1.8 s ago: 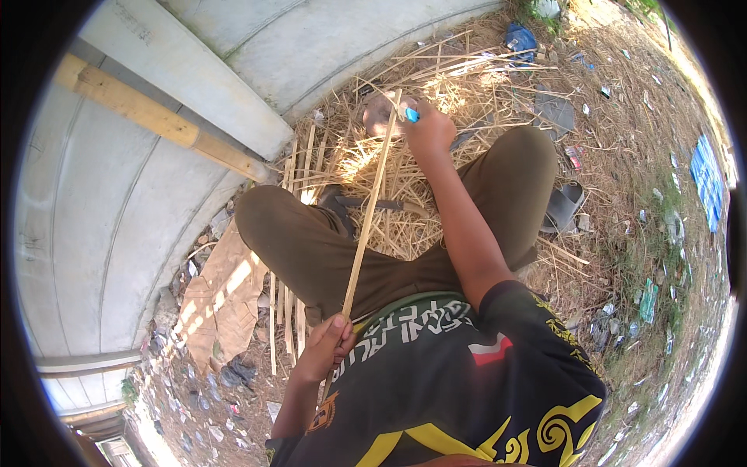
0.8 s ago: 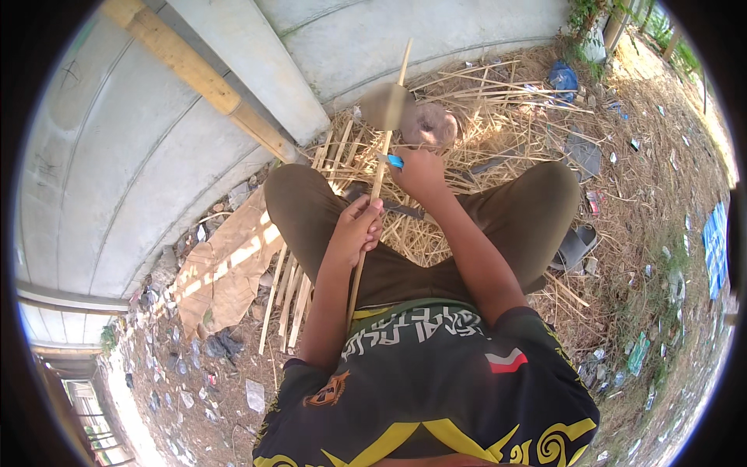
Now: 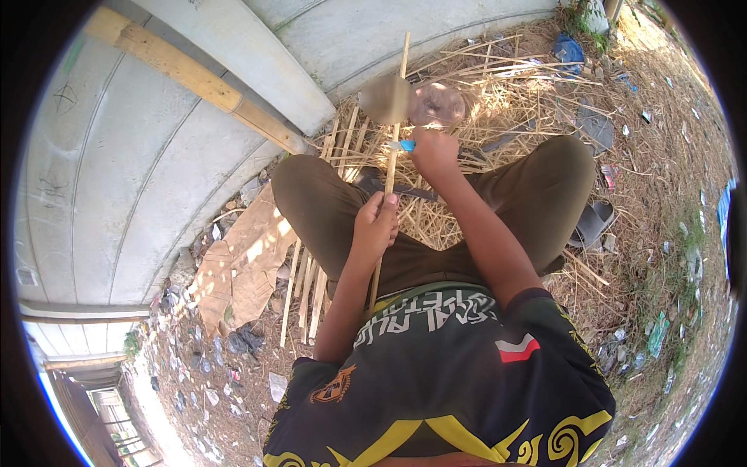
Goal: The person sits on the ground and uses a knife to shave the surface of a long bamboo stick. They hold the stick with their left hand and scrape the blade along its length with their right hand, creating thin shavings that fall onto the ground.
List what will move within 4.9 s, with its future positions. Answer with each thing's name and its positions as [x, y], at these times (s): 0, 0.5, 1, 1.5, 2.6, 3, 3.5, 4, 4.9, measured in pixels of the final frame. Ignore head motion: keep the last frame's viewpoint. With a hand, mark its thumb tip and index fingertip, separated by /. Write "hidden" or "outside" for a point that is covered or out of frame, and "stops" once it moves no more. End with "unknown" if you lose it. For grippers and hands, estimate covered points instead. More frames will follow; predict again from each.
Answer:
long thin bamboo stick: [391, 173] [422, 180] [411, 181] [414, 209] [386, 174] [384, 180] [383, 177] [399, 173] [392, 178]
blue-handled knife: [407, 146] [445, 108] [430, 120] [458, 106] [417, 133] [393, 161] [393, 167] [420, 131] [404, 170]
left hand: [395, 195]/[394, 211] [412, 214]/[413, 229] [404, 221]/[404, 237] [391, 275]/[388, 291] [381, 180]/[391, 189] [382, 182]/[386, 188] [381, 180]/[386, 187] [394, 188]/[399, 195] [390, 186]/[395, 195]
right hand: [417, 142]/[417, 142] [442, 117]/[445, 116] [433, 128]/[435, 124] [458, 112]/[464, 115] [417, 140]/[419, 138] [401, 162]/[405, 161] [402, 165]/[405, 166] [422, 138]/[423, 139] [404, 171]/[412, 168]

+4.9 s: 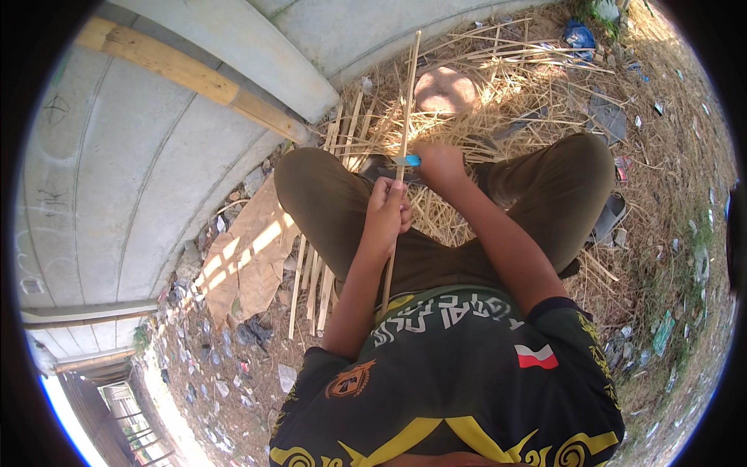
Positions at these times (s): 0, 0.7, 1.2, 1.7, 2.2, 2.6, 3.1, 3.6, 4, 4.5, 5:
blue-handled knife: [412, 161] [427, 124] [406, 164] [401, 154] [425, 121] [412, 155] [413, 153] [414, 148] [425, 138] [416, 152] [415, 161]
right hand: [412, 163]/[420, 160] [427, 132]/[429, 134] [407, 163]/[413, 161] [401, 152]/[407, 151] [427, 126]/[431, 126] [418, 154]/[421, 154] [422, 157]/[423, 155] [422, 153]/[423, 153] [427, 144]/[432, 145] [420, 157]/[421, 156] [416, 162]/[419, 161]

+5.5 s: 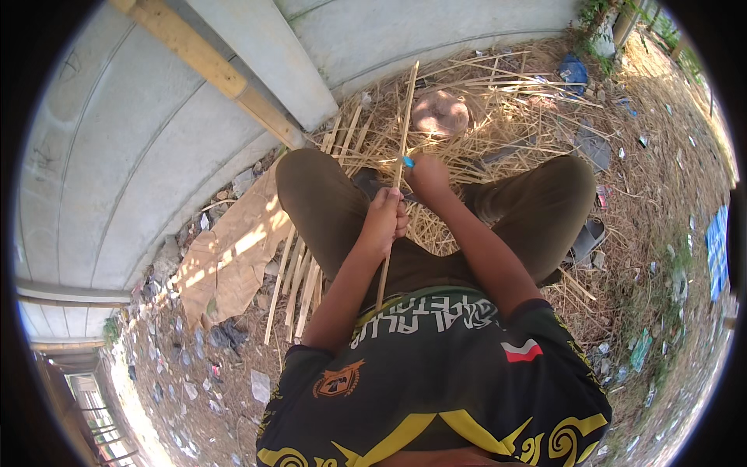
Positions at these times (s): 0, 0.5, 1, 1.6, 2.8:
blue-handled knife: [409, 162] [423, 142] [416, 164] [413, 168] [429, 103]
right hand: [408, 169]/[411, 169] [420, 149]/[422, 148] [412, 165]/[416, 163] [414, 168]/[417, 167] [441, 104]/[442, 101]

